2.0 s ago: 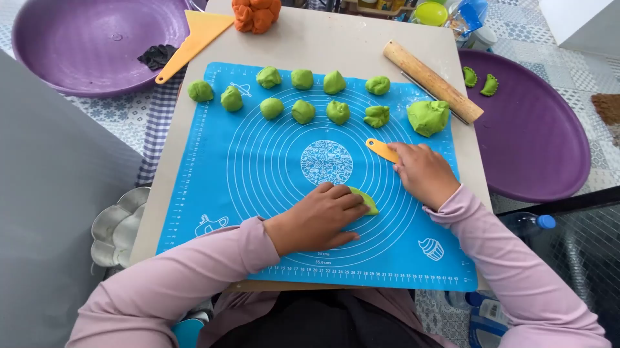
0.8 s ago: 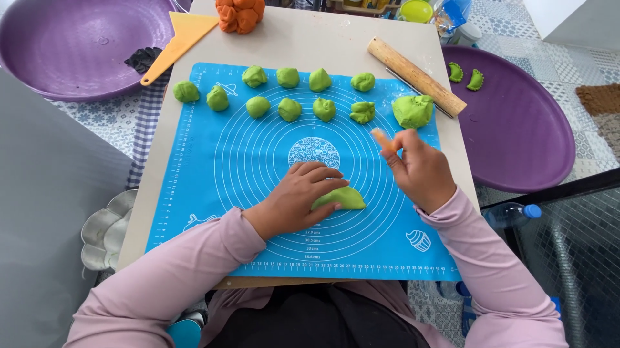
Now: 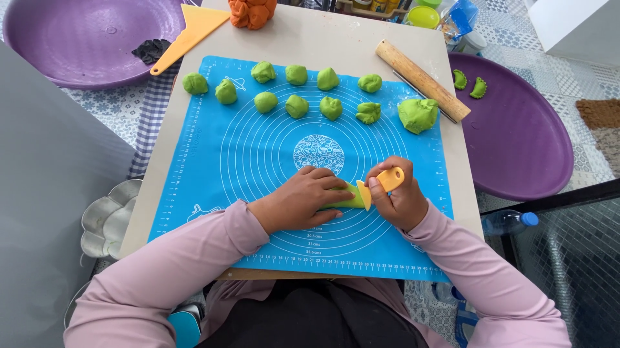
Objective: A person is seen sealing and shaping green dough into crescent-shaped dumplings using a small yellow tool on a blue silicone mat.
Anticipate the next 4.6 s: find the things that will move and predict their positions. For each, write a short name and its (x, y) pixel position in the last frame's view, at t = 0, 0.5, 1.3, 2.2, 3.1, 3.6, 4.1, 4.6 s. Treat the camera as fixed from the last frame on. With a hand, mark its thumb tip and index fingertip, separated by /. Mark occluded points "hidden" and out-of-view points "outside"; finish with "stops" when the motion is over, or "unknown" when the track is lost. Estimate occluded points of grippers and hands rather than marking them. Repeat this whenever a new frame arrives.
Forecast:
small yellow plastic scraper: (381, 185) (369, 180) (274, 178) (361, 178) (345, 162) (343, 171) (343, 170) (332, 174)
folded green dough dumpling: (347, 197) (341, 196) (270, 204) (332, 198) (331, 198) stops
left hand: (342, 212)/(354, 198) (337, 212)/(348, 196) (267, 217)/(274, 195) (321, 209)/(336, 175) (310, 206)/(320, 179) (312, 208)/(315, 189) (311, 207)/(313, 189) (298, 189)/(309, 185)
right hand: (373, 179)/(379, 166) (357, 180)/(358, 171) (279, 186)/(265, 170) (353, 176)/(349, 172) (340, 162)/(339, 161) (337, 171)/(338, 170) (338, 169)/(341, 172) (319, 178)/(323, 178)

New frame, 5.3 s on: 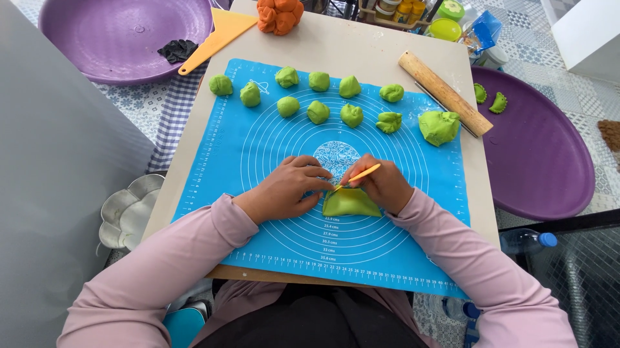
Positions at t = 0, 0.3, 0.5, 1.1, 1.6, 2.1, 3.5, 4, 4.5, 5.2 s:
small yellow plastic scraper: (357, 177) (342, 179) (330, 190) (324, 198) (350, 169) (376, 171) (400, 162) (397, 148) stops
green dough trimmings: hidden hidden hidden hidden (324, 200) (323, 202) (369, 177) (367, 162) (367, 159) (368, 154)
left hand: (321, 195)/(332, 190) (318, 195)/(331, 189) (319, 203)/(329, 196) (321, 197)/(327, 192) (320, 192)/(330, 182) (323, 204)/(327, 198) (363, 180)/(368, 175) (359, 164)/(365, 146) (358, 163)/(370, 147) (368, 193)/(362, 187)
right hand: (349, 178)/(353, 178) (347, 188)/(356, 168) (337, 207)/(346, 180) (330, 208)/(341, 193) (335, 176)/(352, 163) (362, 170)/(373, 158) (384, 156)/(390, 132) (363, 168)/(362, 158) (368, 154)/(361, 150) (380, 148)/(365, 142)

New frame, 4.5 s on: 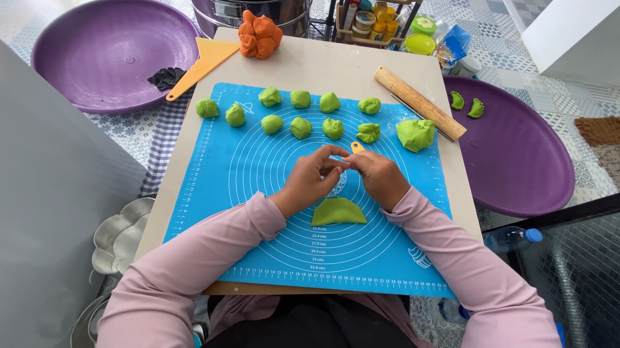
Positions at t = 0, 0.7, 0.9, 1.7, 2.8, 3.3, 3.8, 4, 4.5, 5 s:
folded green dough dumpling: (338, 213) (347, 214) (347, 214) (341, 217) (350, 181) (350, 180) (350, 179) (353, 185) (355, 187) (356, 189)
left hand: (339, 172)/(349, 156) (351, 199)/(346, 195) (350, 200)/(345, 198) (349, 203)/(347, 194) (349, 173)/(347, 157) (361, 190)/(358, 173) (357, 188)/(356, 174) (361, 196)/(361, 180) (362, 199)/(362, 184) (363, 200)/(364, 185)
right hand: (351, 163)/(343, 160) (362, 157)/(347, 152) (358, 157)/(348, 153) (340, 209)/(343, 194) (352, 163)/(348, 160) (352, 163)/(350, 161) (366, 154)/(350, 148) (349, 164)/(344, 166) (360, 162)/(343, 154) (362, 157)/(350, 165)

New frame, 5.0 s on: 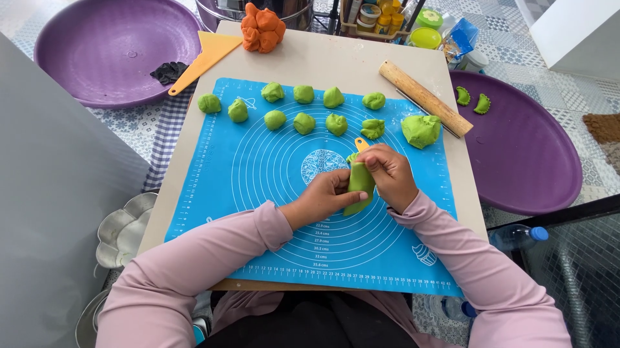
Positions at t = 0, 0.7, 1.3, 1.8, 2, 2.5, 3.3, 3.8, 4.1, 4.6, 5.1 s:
folded green dough dumpling: (359, 186) (360, 191) (360, 190) (357, 184) (354, 179) (352, 178) (357, 177) (353, 175) (354, 173) (354, 172) (351, 167)
left hand: (366, 197)/(368, 183) (367, 202)/(368, 188) (368, 201)/(368, 187) (362, 192)/(362, 184) (361, 185)/(361, 169) (361, 190)/(361, 182) (363, 184)/(366, 161) (362, 186)/(365, 177) (359, 185)/(361, 176) (360, 183)/(363, 170) (359, 180)/(360, 168)
right hand: (366, 154)/(354, 162) (370, 159)/(347, 150) (358, 166)/(354, 155) (362, 159)/(354, 143) (356, 161)/(357, 163) (355, 166)/(349, 156) (363, 159)/(361, 163) (359, 157)/(358, 162) (366, 157)/(353, 145) (367, 149)/(355, 147) (371, 147)/(357, 147)

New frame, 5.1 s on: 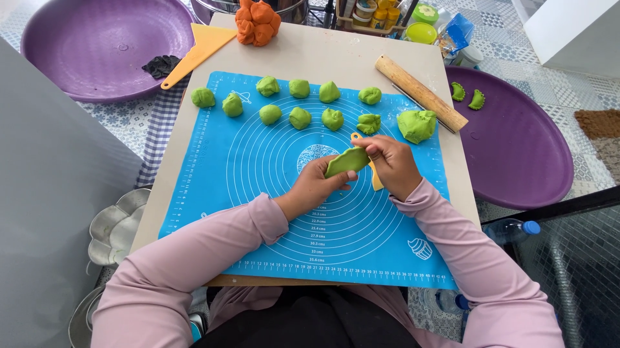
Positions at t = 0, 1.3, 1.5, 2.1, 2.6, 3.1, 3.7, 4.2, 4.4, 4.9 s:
folded green dough dumpling: (348, 162) (349, 165) (349, 160) (350, 161) (351, 166) (349, 168) (350, 170) (354, 170) (357, 178) (359, 179)
left hand: (355, 175)/(356, 164) (357, 182)/(354, 156) (351, 176)/(346, 158) (353, 171)/(346, 153) (357, 176)/(353, 162) (356, 177)/(352, 164) (357, 182)/(356, 172) (361, 183)/(361, 170) (365, 189)/(365, 175) (363, 184)/(363, 174)
right hand: (367, 141)/(353, 142) (361, 145)/(360, 151) (367, 141)/(365, 150) (368, 142)/(365, 148) (364, 146)/(363, 155) (354, 156)/(353, 157) (354, 152)/(349, 140) (370, 148)/(352, 135) (355, 153)/(355, 160) (355, 155)/(347, 150)

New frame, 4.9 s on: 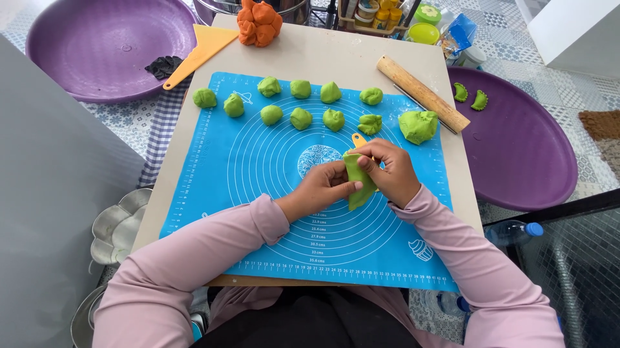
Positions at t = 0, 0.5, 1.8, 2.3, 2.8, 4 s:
folded green dough dumpling: (359, 180) (362, 183) (361, 192) (362, 185) (358, 187) (345, 161)
left hand: (364, 185)/(364, 175) (364, 190)/(364, 180) (364, 196)/(365, 186) (365, 195)/(365, 182) (358, 181)/(363, 178) (331, 143)/(340, 144)
right hand: (356, 155)/(348, 150) (364, 150)/(350, 143) (351, 163)/(352, 162) (364, 156)/(354, 145) (356, 163)/(345, 140) (347, 162)/(340, 155)

